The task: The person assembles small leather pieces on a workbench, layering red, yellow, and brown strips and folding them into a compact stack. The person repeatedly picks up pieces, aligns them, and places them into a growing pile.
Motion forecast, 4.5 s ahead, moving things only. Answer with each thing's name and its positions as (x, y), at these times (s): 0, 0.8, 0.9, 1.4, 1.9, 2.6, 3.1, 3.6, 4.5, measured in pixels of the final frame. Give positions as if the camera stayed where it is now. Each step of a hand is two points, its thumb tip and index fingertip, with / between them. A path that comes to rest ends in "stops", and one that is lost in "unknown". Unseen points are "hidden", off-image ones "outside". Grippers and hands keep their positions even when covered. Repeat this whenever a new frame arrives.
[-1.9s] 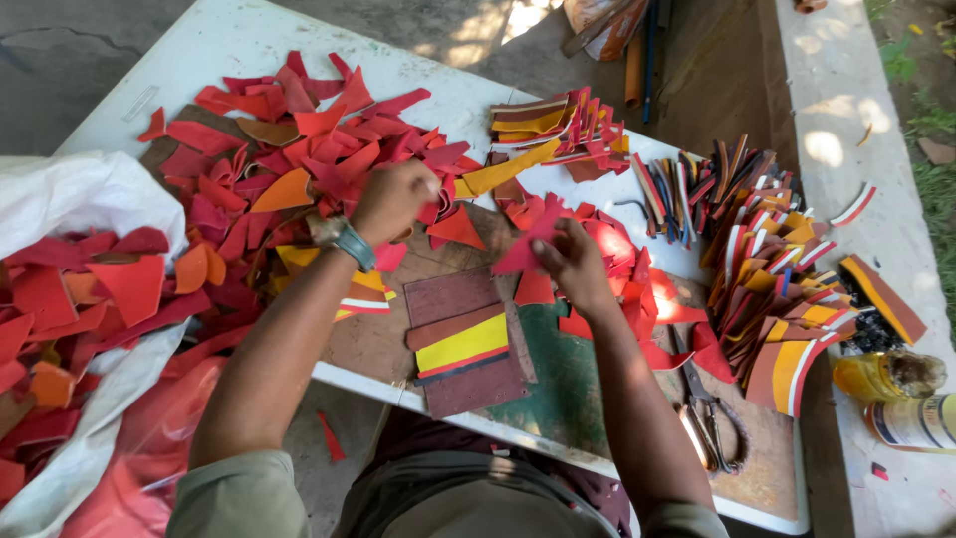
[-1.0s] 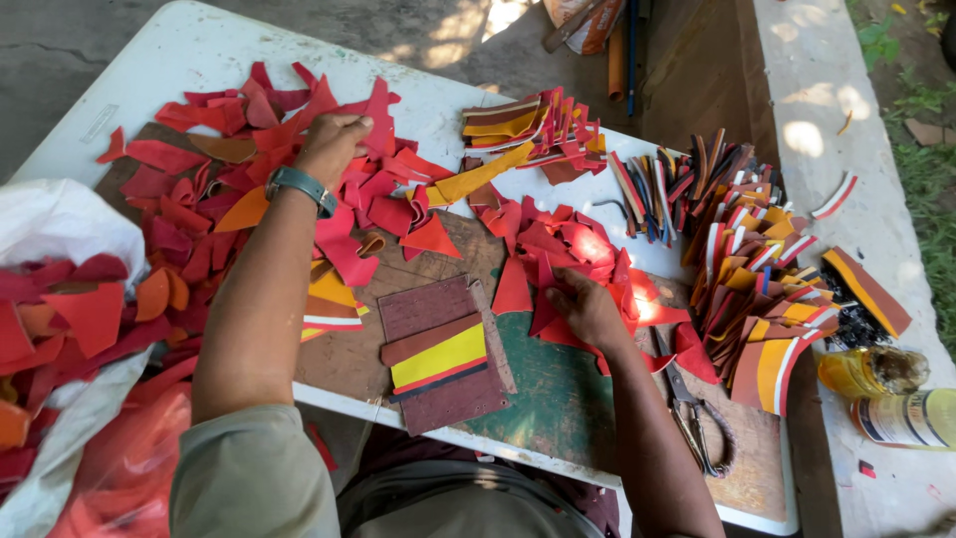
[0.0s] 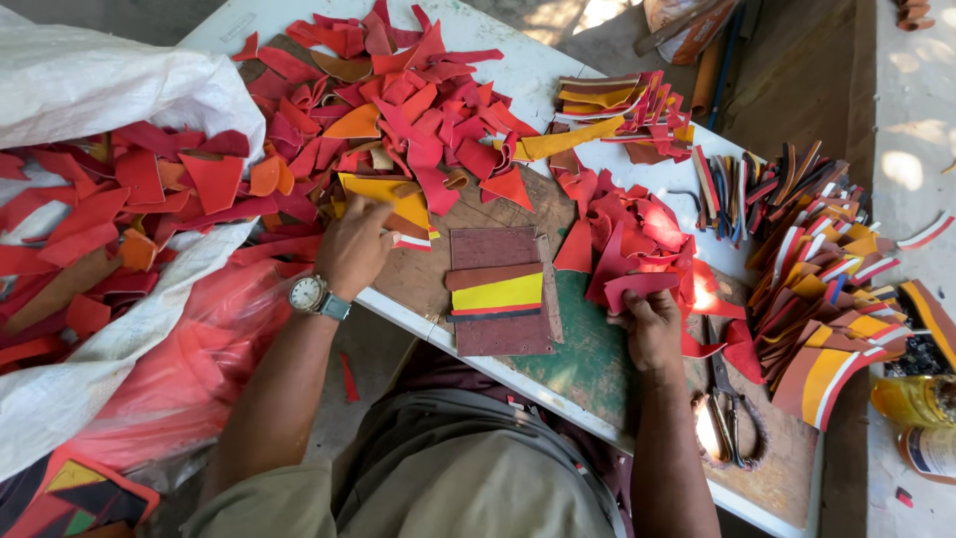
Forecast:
yellow leather panel with brown, red and black stripes: (496, 291) (496, 291) (496, 291) (529, 297) (531, 293) (504, 293) (524, 303) (493, 298) (492, 298)
small crimson leather piece: (639, 287) (596, 280) (575, 283) (554, 290) (556, 290) (553, 286) (559, 289) stops
left hand: (400, 232)/(388, 198) (465, 257)/(468, 239) (508, 294)/(514, 280) (529, 310)/(544, 282) (532, 312)/(544, 290) (540, 307)/(539, 288) (518, 303)/(541, 291) (531, 313)/(546, 291) (549, 305)/(542, 295)
right hand: (631, 291)/(630, 278) (602, 295)/(607, 269) (587, 300)/(590, 281) (564, 302)/(566, 286) (566, 300)/(565, 287) (592, 302)/(597, 288) (570, 336)/(571, 312) (569, 333)/(570, 311) (579, 340)/(585, 320)

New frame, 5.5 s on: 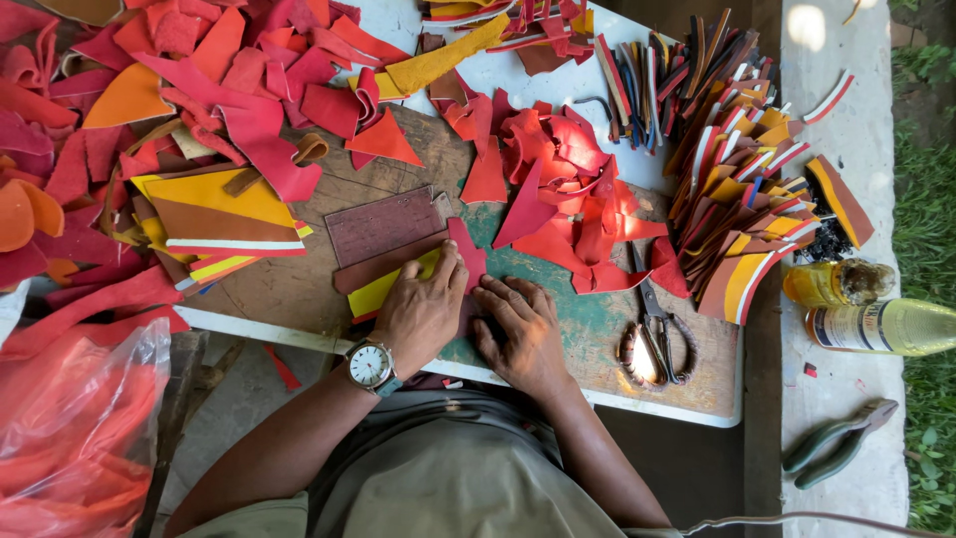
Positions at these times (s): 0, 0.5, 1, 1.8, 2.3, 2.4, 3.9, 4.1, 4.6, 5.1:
yellow leather panel with brown, red and black stripes: (385, 282) (404, 276) (400, 274) (378, 284) (382, 281) (381, 277) (434, 264) (431, 261) (432, 270) (435, 272)
small crimson leather piece: (468, 254) (475, 260) (470, 255) (466, 252) (467, 250) (468, 248) (460, 241) (455, 237) (457, 245) (483, 227)
left hand: (454, 294)/(458, 259) (435, 284)/(460, 259) (432, 290)/(458, 258) (465, 286)/(454, 272) (463, 286)/(463, 265) (461, 285)/(461, 265) (425, 269)/(449, 256) (423, 269)/(446, 252) (415, 275)/(450, 261) (445, 243)/(437, 226)
right hand: (478, 325)/(480, 291) (519, 310)/(521, 300) (484, 313)/(481, 281) (481, 299)/(483, 280) (475, 300)/(471, 277) (475, 299)/(471, 276) (480, 295)/(459, 271) (482, 291)/(458, 271) (483, 300)/(458, 276) (511, 249)/(499, 211)

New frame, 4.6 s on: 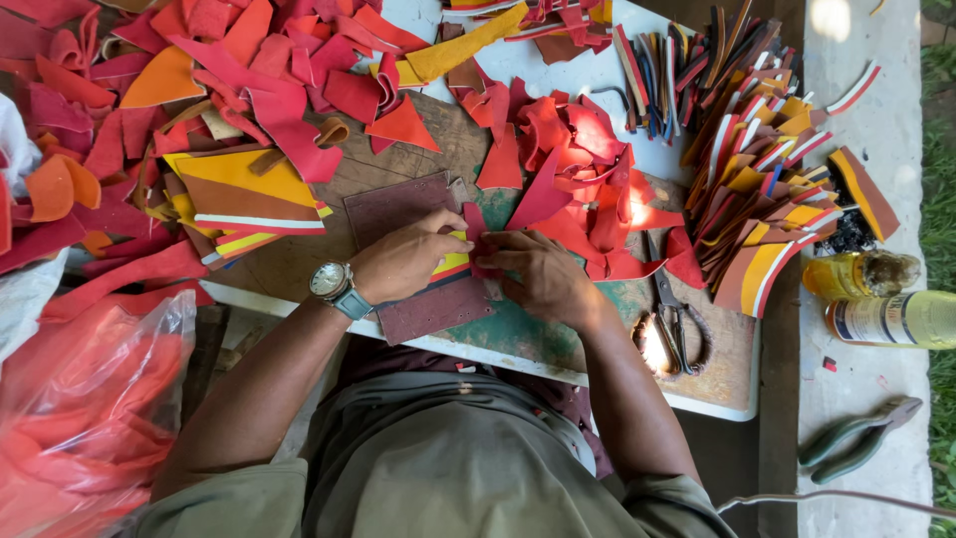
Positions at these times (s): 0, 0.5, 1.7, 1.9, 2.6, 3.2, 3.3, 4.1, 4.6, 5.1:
yellow leather panel with brown, red and black stripes: (451, 257) (453, 262) (566, 321) (546, 390) (506, 401) (485, 319) (496, 343) (516, 399) (515, 400) (493, 321)
orange and brown leather panel with white stripe: (246, 190) (246, 190) (341, 213) (399, 247) (406, 238) (409, 235) (411, 234) (413, 230) stops
small crimson leather piece: (476, 233) (502, 215) (552, 270) (503, 361) (454, 396) (428, 304) (439, 326) (462, 381) (462, 382) (438, 313)
left hand: (435, 262)/(469, 249) (465, 231)/(457, 214) (301, 200)/(301, 180) (381, 228)/(372, 213) (388, 220)/(379, 206) (388, 215)/(379, 204) (393, 216)/(383, 204) stops
right hand: (500, 287)/(477, 263) (528, 236)/(517, 200) (587, 284)/(580, 261) (555, 342)/(534, 323) (504, 359)/(486, 273) (473, 274)/(472, 195) (489, 299)/(485, 215) (506, 352)/(492, 265) (507, 356)/(493, 265) (475, 280)/(457, 197)

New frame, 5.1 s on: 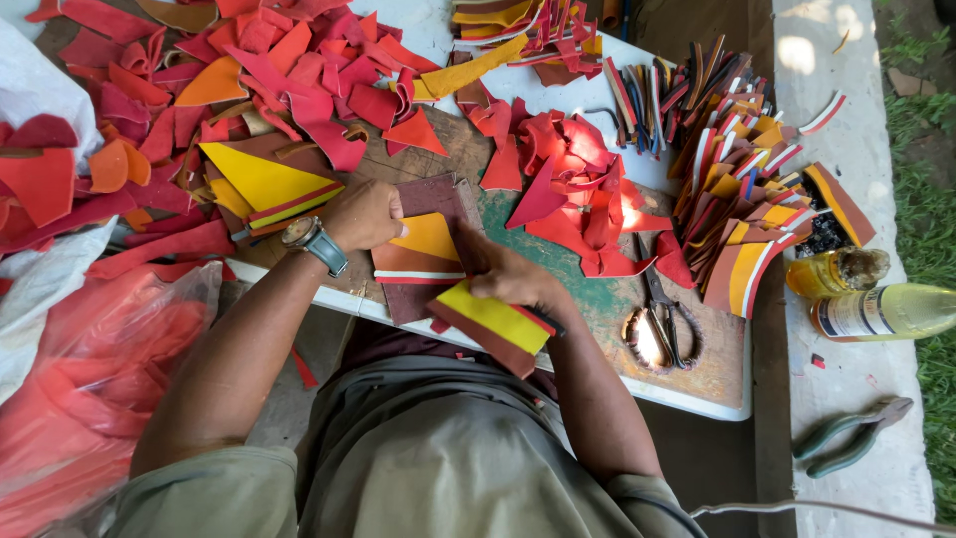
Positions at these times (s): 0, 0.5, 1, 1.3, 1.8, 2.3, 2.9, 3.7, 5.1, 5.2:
yellow leather panel with brown, red and black stripes: (493, 324) (509, 335) (508, 336) (507, 335) (534, 283) (574, 279) (566, 303) stops
small crimson leather piece: (441, 324) (456, 331) (457, 331) (455, 329) (511, 236) (554, 236) (600, 236) (520, 189) (493, 261) (492, 261)
orange-red leather triangle: (414, 133) (414, 133) (414, 133) (414, 133) (414, 133) (414, 133) (414, 133) (475, 189) (471, 234) (470, 233)
curled red leather scrap: (375, 106) (375, 106) (375, 106) (375, 106) (375, 106) (394, 84) (414, 60) (368, 90) stops
left hand: (402, 235)/(388, 227) (403, 233)/(388, 226) (402, 234)/(389, 227) (401, 233)/(390, 226) (411, 232)/(397, 221) (426, 126)/(426, 115) (429, 150)/(433, 110) (472, 185)/(476, 165) (490, 231)/(497, 222) (489, 231)/(496, 223)
right hand: (475, 292)/(459, 218) (501, 302)/(482, 226) (498, 302)/(482, 225) (500, 302)/(481, 229) (556, 253)/(559, 236) (600, 254)/(602, 241) (621, 251)/(640, 225) (532, 200)/(532, 189) (503, 265)/(514, 261) (503, 265)/(513, 261)

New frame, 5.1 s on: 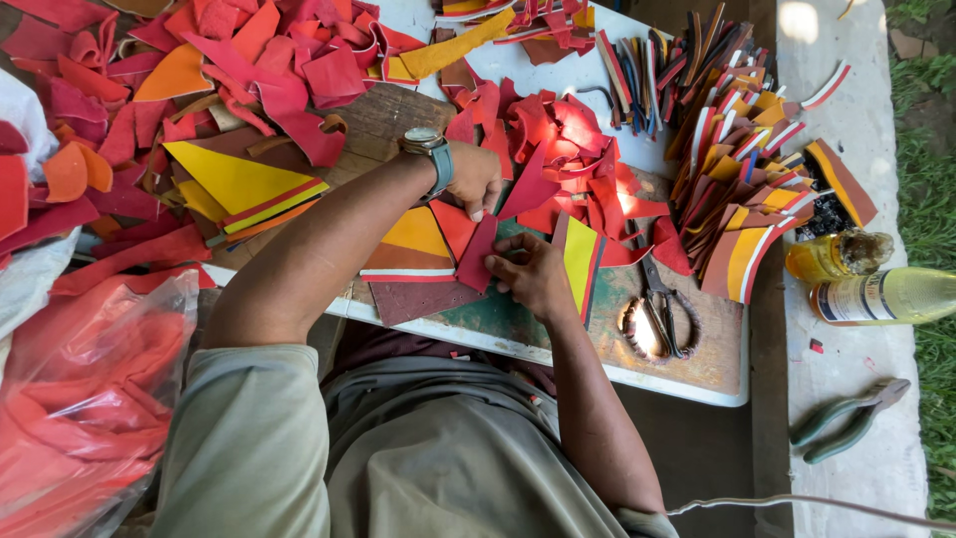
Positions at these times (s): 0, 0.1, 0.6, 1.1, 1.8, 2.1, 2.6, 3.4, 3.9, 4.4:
small crimson leather piece: (478, 254) (477, 253) (504, 216) (522, 209) (565, 237) (561, 241) (560, 244) (549, 250) (550, 251) (614, 237)
orange-red leather triangle: (454, 226) (453, 225) (463, 204) (417, 170) (355, 100) (357, 104) (356, 107) (335, 121) stops
left hand: (474, 221)/(481, 212) (473, 221)/(480, 212) (477, 188)/(480, 181) (409, 148)/(415, 138) (340, 77)/(341, 66) (348, 82)/(346, 70) (351, 85)/(347, 74) (406, 188)/(404, 188) (422, 196)/(419, 195) (377, 188)/(369, 184)
right hand: (489, 259)/(500, 253) (488, 259)/(499, 253) (518, 224)/(515, 211) (535, 218)/(535, 195) (574, 252)/(577, 230) (571, 254)/(572, 231) (569, 257)/(570, 234) (560, 257)/(556, 231) (562, 259)/(559, 235) (624, 254)/(628, 231)

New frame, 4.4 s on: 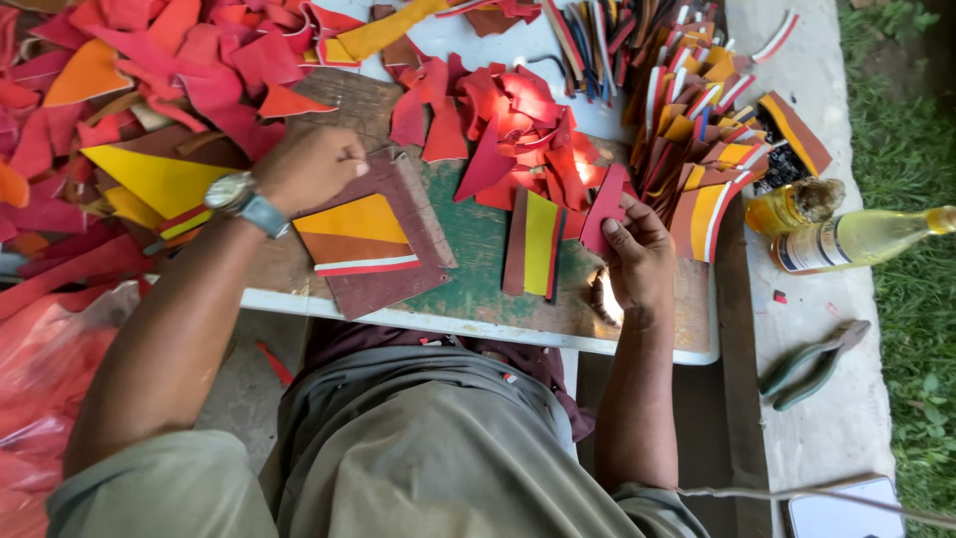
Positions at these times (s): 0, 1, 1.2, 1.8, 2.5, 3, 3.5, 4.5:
yellow leather panel with brown, red and black stripes: (533, 244) (533, 244) (533, 244) (577, 244) (379, 228) (388, 236) stops
orange and brown leather panel with white stripe: (357, 236) (363, 222) (245, 193) (219, 188) (219, 188) (219, 188) (239, 183) (209, 194)
small crimson leather piece: (603, 209) (591, 229) (590, 229) (615, 218) (624, 215) (550, 224) (539, 226) (450, 218)
left hand: (362, 168)/(354, 165) (345, 212)/(339, 198) (217, 180)/(213, 167) (566, 237)/(559, 197) (393, 197)/(398, 179) (340, 196)/(323, 155) (270, 242)/(250, 153) (382, 267)/(401, 229)
right hand: (615, 227)/(618, 203) (595, 238)/(600, 218) (599, 243)/(604, 226) (619, 231)/(628, 212) (626, 229)/(635, 214) (559, 233)/(564, 214) (552, 232)/(556, 213) (458, 220)/(469, 208)

